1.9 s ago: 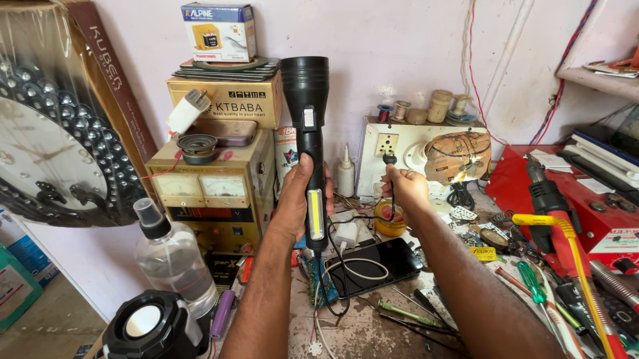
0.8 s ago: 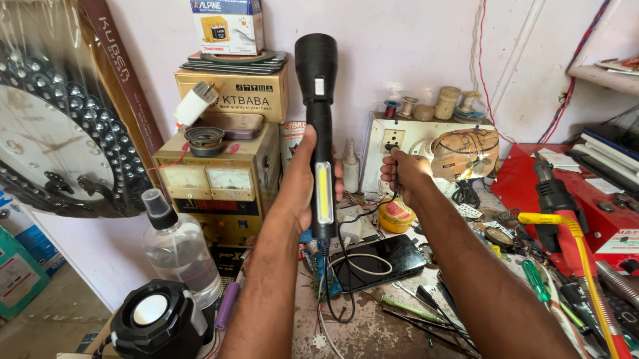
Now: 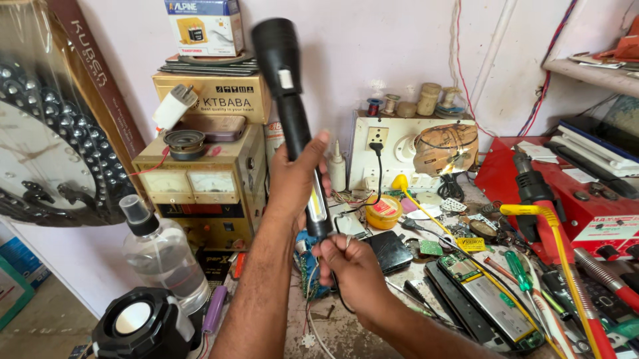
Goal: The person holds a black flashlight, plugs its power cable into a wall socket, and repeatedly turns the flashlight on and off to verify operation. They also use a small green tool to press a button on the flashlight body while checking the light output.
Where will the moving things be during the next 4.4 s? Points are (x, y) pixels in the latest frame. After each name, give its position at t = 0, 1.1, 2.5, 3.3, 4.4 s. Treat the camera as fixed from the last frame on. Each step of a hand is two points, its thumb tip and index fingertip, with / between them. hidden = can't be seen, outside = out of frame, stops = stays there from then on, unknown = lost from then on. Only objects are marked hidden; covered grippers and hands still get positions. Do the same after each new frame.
black flashlight: (296, 128) (286, 118) (318, 132) (304, 119) (241, 105)
black power cable: (359, 207) (344, 244) (345, 215) (343, 211) (380, 190)
left hand: (328, 136)/(319, 153) (311, 119)/(303, 139) (347, 158)/(332, 157) (337, 139)/(323, 147) (293, 95)/(279, 110)
right hand: (324, 243)/(313, 255) (384, 196)/(380, 198) (375, 150)/(369, 156) (355, 204)/(356, 204) (360, 233)/(366, 205)

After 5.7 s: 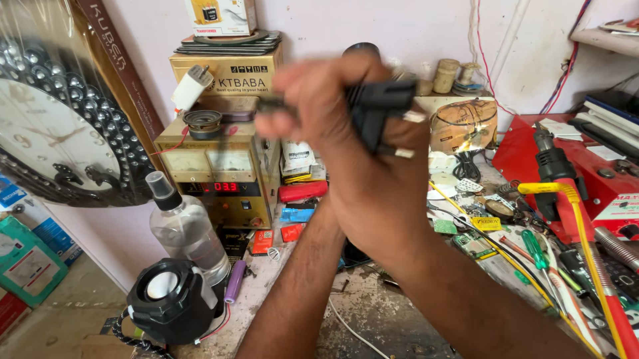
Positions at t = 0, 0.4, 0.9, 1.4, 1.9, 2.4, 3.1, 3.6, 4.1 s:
black flashlight: (361, 52) (379, 133) (390, 131) (386, 132) (309, 109) (328, 116) (369, 122) (409, 123) (411, 140)
black power cable: (367, 108) (208, 255) (113, 163) (211, 274) (198, 264) stops
left hand: (392, 140)/(380, 150) (407, 142)/(393, 148) (419, 144)/(403, 149) (413, 148)/(401, 151) (330, 115)/(328, 127) (340, 113)/(345, 130) (360, 128)/(383, 143) (411, 141)/(421, 158) (423, 144)/(424, 164)
right hand: (312, 105)/(291, 117) (228, 299)/(225, 281) (204, 176)/(192, 177) (232, 261)/(233, 251) (418, 194)/(416, 184) (417, 203)/(422, 200) (418, 176)/(413, 181) (420, 114)/(413, 92) (421, 122)/(413, 109)

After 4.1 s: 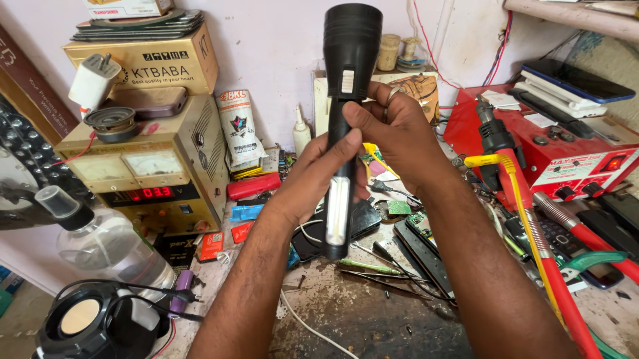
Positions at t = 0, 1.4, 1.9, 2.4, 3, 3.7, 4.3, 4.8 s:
black flashlight: (341, 130) (331, 136) (336, 136) (340, 135) (339, 132) (218, 74) (187, 75) (179, 76)
black power cable: (125, 289) (125, 289) (125, 289) (125, 289) (125, 289) (250, 295) (306, 214) (315, 206)
left hand: (353, 133)/(360, 153) (331, 141)/(340, 127) (335, 161)/(351, 127) (343, 163)/(357, 129) (341, 151)/(354, 128) (222, 100)/(250, 71) (188, 98)/(221, 64) (179, 94)/(211, 56)
right hand: (348, 109)/(342, 94) (341, 130)/(345, 89) (349, 110)/(356, 78) (352, 108)/(347, 75) (382, 88)/(352, 94) (283, 221)/(302, 218) (338, 129)/(342, 130) (334, 115)/(333, 120)

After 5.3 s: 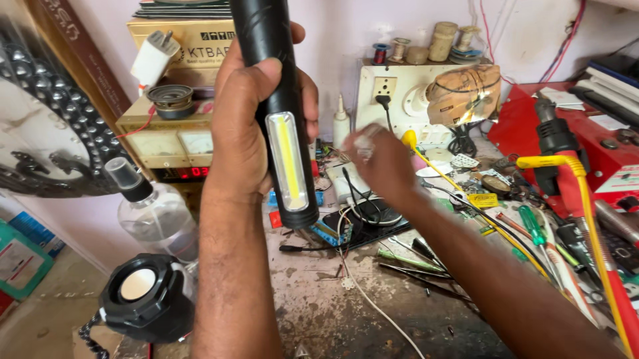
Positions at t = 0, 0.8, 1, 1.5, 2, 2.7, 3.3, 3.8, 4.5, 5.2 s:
black flashlight: (270, 55) (336, 93) (345, 112) (328, 111) (347, 101) (369, 101) (363, 92) (351, 87) (349, 102) (336, 98)
black power cable: (357, 199) (396, 169) (401, 172) (414, 171) (415, 170) (408, 169) (412, 165) (412, 167) (394, 189) (394, 189)
left hand: (269, 65)/(294, 32) (333, 79)/(344, 96) (330, 89)/(357, 117) (309, 98)/(336, 110) (324, 101)/(360, 96) (349, 104)/(393, 118) (342, 96)/(386, 113) (327, 94)/(374, 114) (325, 102)/(366, 128) (308, 84)/(354, 119)
right hand: (346, 153)/(350, 142) (395, 188)/(385, 188) (398, 197)/(388, 203) (387, 198)/(375, 207) (381, 206)/(373, 214) (374, 210)/(367, 216) (374, 217)/(370, 216) (374, 212)/(375, 212) (402, 181)/(407, 158) (414, 178)/(415, 164)

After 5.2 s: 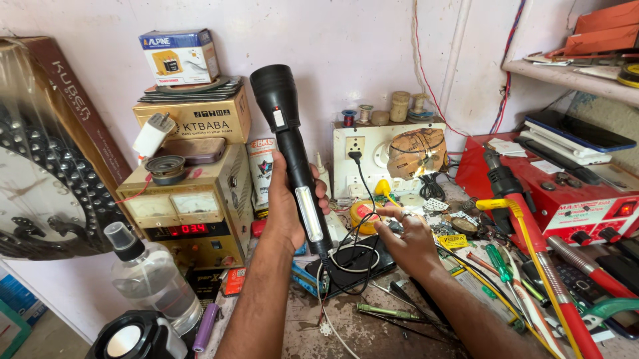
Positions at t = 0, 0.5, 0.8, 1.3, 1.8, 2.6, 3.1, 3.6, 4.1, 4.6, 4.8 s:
black flashlight: (297, 162) (299, 154) (299, 153) (299, 150) (298, 152) (293, 150) (293, 151) (287, 151) (259, 140) (272, 144) (272, 141)
black power cable: (361, 234) (356, 234) (354, 235) (352, 229) (348, 232) (346, 235) (346, 235) (344, 235) (339, 236) (339, 236) (375, 204)
left hand: (272, 152)/(313, 177) (279, 148)/(316, 175) (279, 148)/(316, 175) (279, 147)/(317, 173) (278, 148)/(315, 174) (272, 147)/(311, 174) (272, 146)/(311, 174) (262, 147)/(308, 174) (229, 137)/(283, 163) (246, 149)/(294, 169) (245, 144)/(295, 165)
right hand: (375, 224)/(377, 211) (355, 179)/(351, 174) (353, 176)/(351, 173) (355, 156)/(352, 162) (354, 156)/(353, 163) (356, 161)/(349, 172) (354, 157)/(349, 170) (354, 157)/(349, 170) (354, 163)/(364, 172) (304, 239)/(324, 233) (302, 286)/(329, 277)

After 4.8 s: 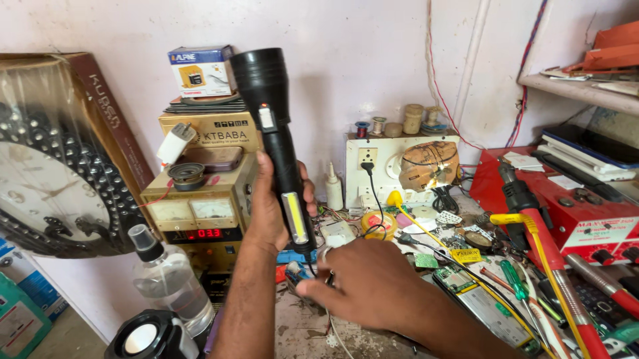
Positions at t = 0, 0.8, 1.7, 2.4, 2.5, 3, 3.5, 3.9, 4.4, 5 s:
black flashlight: (281, 152) (285, 142) (287, 150) (270, 134) (265, 133) (252, 140) (217, 135) (221, 135) (172, 130) (220, 148)
black power cable: (377, 214) (362, 233) (363, 230) (349, 239) (350, 242) (351, 306) (326, 290) (364, 238) (391, 220) (336, 262)
left hand: (255, 154)/(302, 175) (265, 151)/(305, 171) (266, 152)/(305, 175) (245, 138)/(292, 165) (239, 137)/(293, 162) (222, 139)/(279, 159) (253, 133)/(262, 151) (277, 136)/(272, 150) (233, 142)/(225, 151) (267, 150)/(254, 160)
right hand: (304, 292)/(332, 286) (306, 338)/(329, 327) (318, 309)/(346, 299) (353, 197)/(371, 182) (355, 190)/(371, 176) (352, 209)/(346, 221) (326, 239)/(320, 237) (339, 241)/(344, 248) (398, 182)/(390, 167) (353, 305)/(354, 268)

